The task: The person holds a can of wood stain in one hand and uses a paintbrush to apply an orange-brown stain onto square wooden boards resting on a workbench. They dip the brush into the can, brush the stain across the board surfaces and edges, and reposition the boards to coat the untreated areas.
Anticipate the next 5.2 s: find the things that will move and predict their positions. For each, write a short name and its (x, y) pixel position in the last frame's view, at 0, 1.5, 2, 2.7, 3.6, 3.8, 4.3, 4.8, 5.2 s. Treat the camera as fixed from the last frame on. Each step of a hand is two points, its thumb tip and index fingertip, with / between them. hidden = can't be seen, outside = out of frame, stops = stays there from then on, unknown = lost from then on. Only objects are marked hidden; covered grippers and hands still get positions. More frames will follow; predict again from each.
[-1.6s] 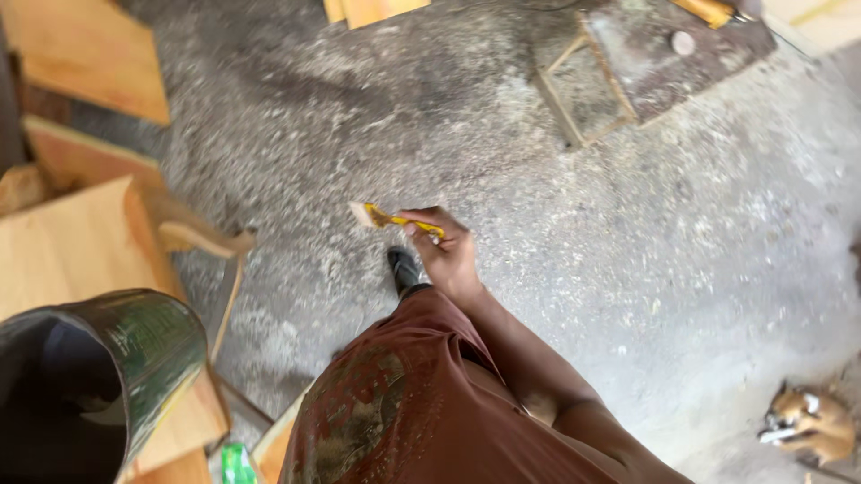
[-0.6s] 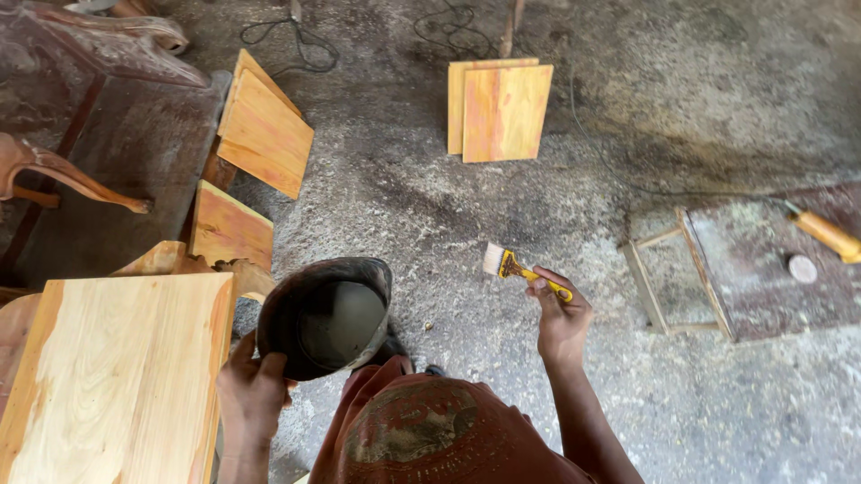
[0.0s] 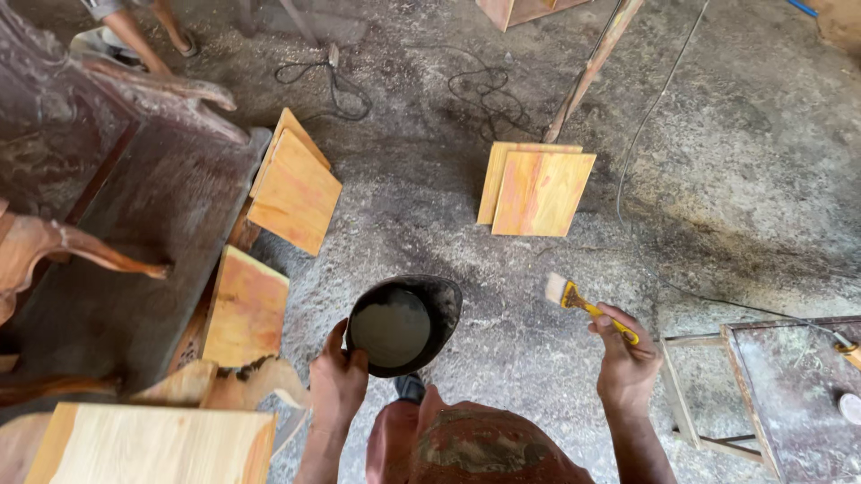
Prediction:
green and yellow open paint can: (402, 325) (757, 267) (832, 274) (822, 299) (826, 309) (819, 313) (766, 308) (641, 305) (556, 332)
yellow paintbrush with white bristles: (588, 307) outside outside outside outside outside outside (769, 269) (676, 242)
left hand: (356, 349)/(344, 316) (702, 282)/(691, 274) (775, 282)/(763, 275) (767, 308)/(748, 291) (771, 325)/(741, 303) (764, 329)/(733, 307) (711, 328)/(684, 305) (593, 339)/(563, 313) (522, 383)/(490, 360)
right hand: (606, 321)/(603, 307) outside outside outside outside outside outside (790, 278)/(783, 264) (700, 247)/(688, 235)

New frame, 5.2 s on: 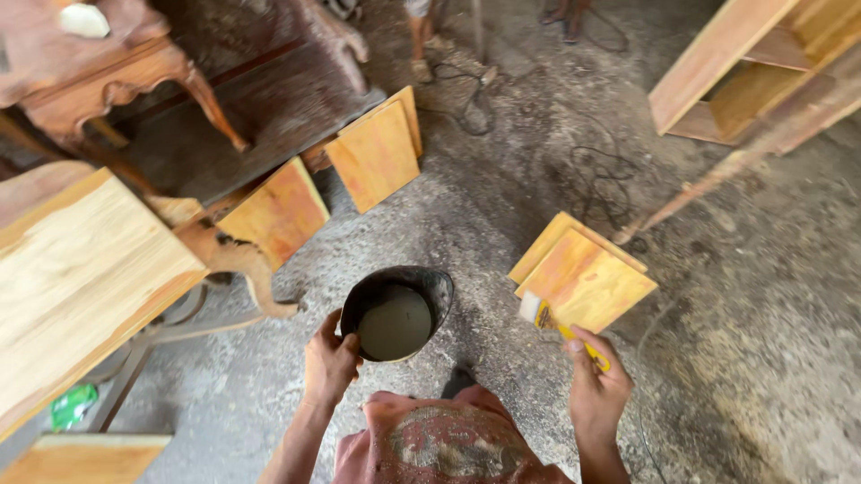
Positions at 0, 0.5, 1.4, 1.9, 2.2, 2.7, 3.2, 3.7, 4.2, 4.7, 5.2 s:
green and yellow open paint can: (396, 313) (340, 277) (305, 199) (291, 171) (291, 146) (298, 105) (318, 81) stops
yellow paintbrush with white bristles: (561, 328) (492, 201) (370, 108) (342, 81) (342, 47) (367, 21) (378, 37) (316, 27) (308, 42) stops
left hand: (350, 337)/(348, 309) (305, 305)/(290, 285) (268, 222)/(251, 213) (247, 181)/(232, 176) (253, 147)/(240, 144) (277, 97)/(264, 99) (299, 66)/(284, 69) (299, 111)/(296, 125) (280, 124)/(278, 132) (219, 166)/(227, 179) (227, 363)/(253, 356)
right hand: (577, 345)/(577, 330) (508, 206)/(505, 196) (386, 109)/(384, 101) (357, 85)/(354, 78) (355, 51)/(353, 44) (386, 18)/(382, 20) (399, 35)/(397, 37) (328, 29)/(326, 31) (319, 50)/(326, 52) (232, 141)/(227, 146) (175, 274)/(170, 279)

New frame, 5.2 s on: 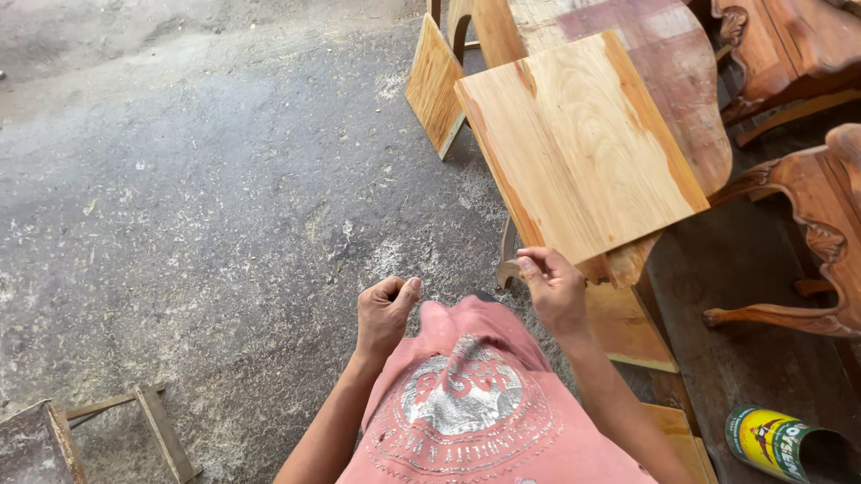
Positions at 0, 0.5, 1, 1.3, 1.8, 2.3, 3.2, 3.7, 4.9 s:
large pale wooden board with orange edges: (581, 151) (581, 151) (581, 151) (581, 151) (573, 161) (602, 180) (605, 135) stops
left hand: (416, 279)/(414, 299) (296, 197)/(300, 202) (340, 81)/(345, 82) (391, 57)/(387, 70) (474, 112)/(472, 121) (511, 130)/(508, 142) (535, 59)/(516, 64) (545, 215)/(574, 234) outside
right hand: (524, 261)/(522, 254) (441, 141)/(441, 136) (454, 116)/(458, 112) (500, 119)/(502, 118) (467, 197)/(472, 194) (494, 242)/(500, 241) (474, 211)/(483, 216) (528, 135)/(562, 146) outside

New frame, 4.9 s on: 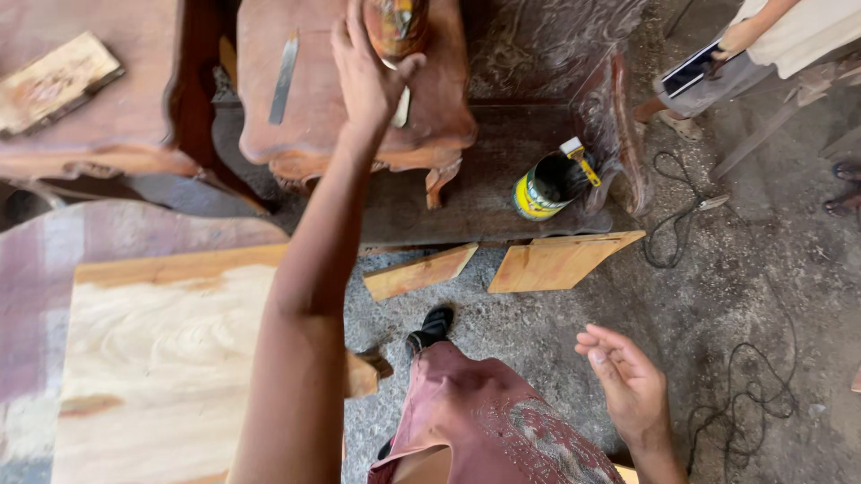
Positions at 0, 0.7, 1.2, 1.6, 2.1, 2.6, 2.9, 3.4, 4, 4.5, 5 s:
brown wood stain can: (396, 24) outside (397, 145) (394, 414) outside outside outside outside outside outside outside
round metal can lid: hidden outside (379, 123) (384, 420) outside outside outside outside outside outside hidden
worn orange paintbrush with black tip: hidden outside (355, 146) (353, 435) outside outside outside outside outside outside (50, 482)
left hand: (421, 59)/outside (403, 11)/outside (392, 175)/(352, 122) (400, 446)/(294, 393) outside outside outside outside outside outside outside
right hand: (596, 354)/(592, 328) (590, 318)/(600, 295) (578, 371)/(598, 345) outside outside outside outside outside outside outside outside/(31, 480)

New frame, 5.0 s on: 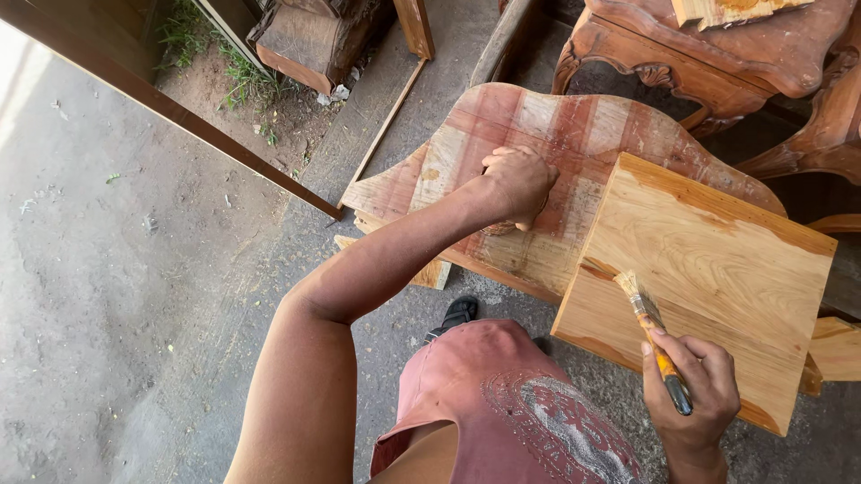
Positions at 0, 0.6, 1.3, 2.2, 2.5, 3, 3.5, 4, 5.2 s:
brown wood stain can: (503, 208) (503, 208) (503, 208) (503, 208) (519, 210) (553, 278) (571, 279) (548, 232) (534, 219)
round metal can lid: hidden hidden (537, 170) (479, 157) stops
worn orange paintbrush with black tip: (654, 339) (655, 346) (652, 342) (711, 399) (689, 347) (575, 286) (640, 334) (741, 407) (605, 325)
left hand: (516, 225)/(535, 171) (526, 219)/(522, 174) (549, 190)/(566, 140) (507, 263)/(476, 178) (530, 247)/(489, 183) (551, 310)/(542, 243) (560, 311)/(555, 244) (549, 269)/(522, 201) (540, 260)/(510, 190)
right hand: (647, 349)/(658, 332) (647, 355)/(661, 339) (646, 351)/(659, 335) (687, 389)/(708, 391) (667, 339)/(687, 337) (558, 283)/(567, 268) (630, 330)/(644, 325) (725, 386)/(736, 391) (592, 326)/(597, 315)

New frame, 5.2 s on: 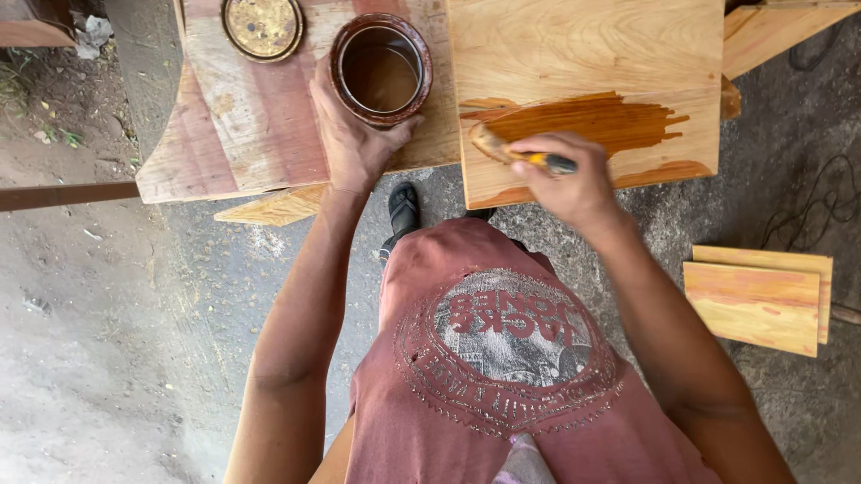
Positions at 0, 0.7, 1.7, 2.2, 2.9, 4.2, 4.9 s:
worn orange paintbrush with black tip: (522, 155) (512, 196) (620, 180) (701, 166) (663, 103) (604, 195) (583, 196)
right hand: (509, 163)/(508, 148) (524, 203)/(525, 187) (629, 177)/(635, 168) (679, 156)/(685, 152) (666, 82)/(671, 79) (607, 192)/(610, 185) (582, 204)/(585, 197)

